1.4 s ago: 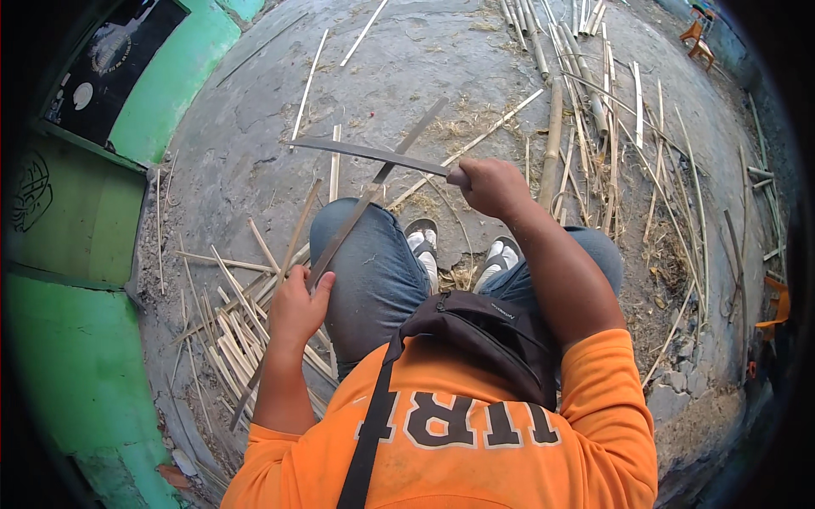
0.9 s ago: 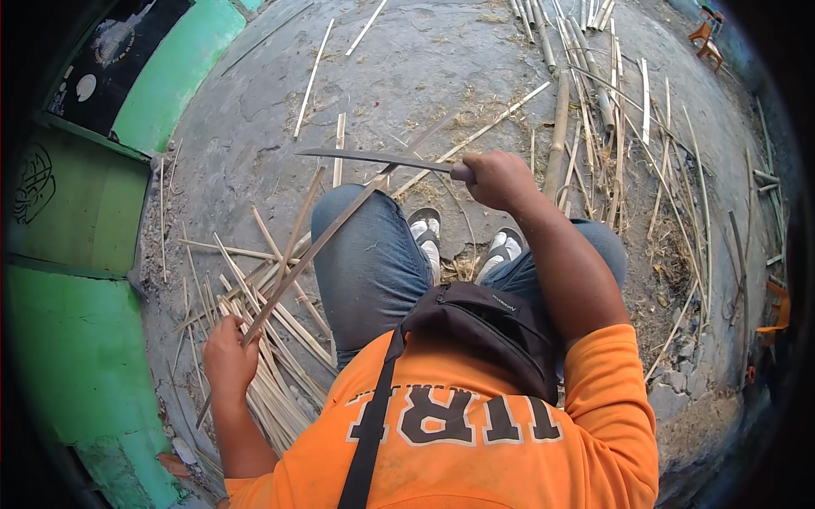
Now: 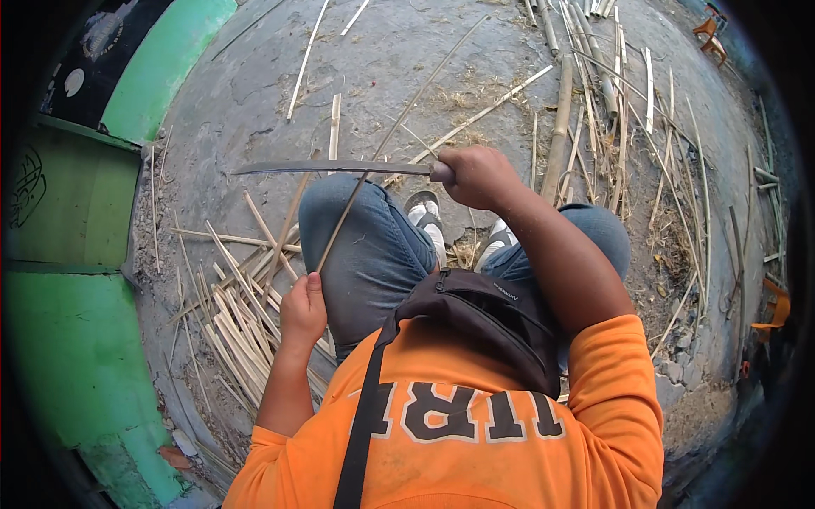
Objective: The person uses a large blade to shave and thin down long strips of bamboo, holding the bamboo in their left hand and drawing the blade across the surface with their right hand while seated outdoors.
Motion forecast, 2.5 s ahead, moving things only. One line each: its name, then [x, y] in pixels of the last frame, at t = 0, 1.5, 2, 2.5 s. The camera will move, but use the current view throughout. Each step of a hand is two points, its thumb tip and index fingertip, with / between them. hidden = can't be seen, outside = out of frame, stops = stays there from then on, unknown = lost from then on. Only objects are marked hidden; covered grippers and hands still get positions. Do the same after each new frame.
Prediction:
long machete blade: [346, 167] [359, 148] [356, 142] [380, 107]
right hand: [444, 171]/[451, 167] [449, 157]/[457, 156] [445, 158]/[452, 157] [463, 142]/[470, 142]

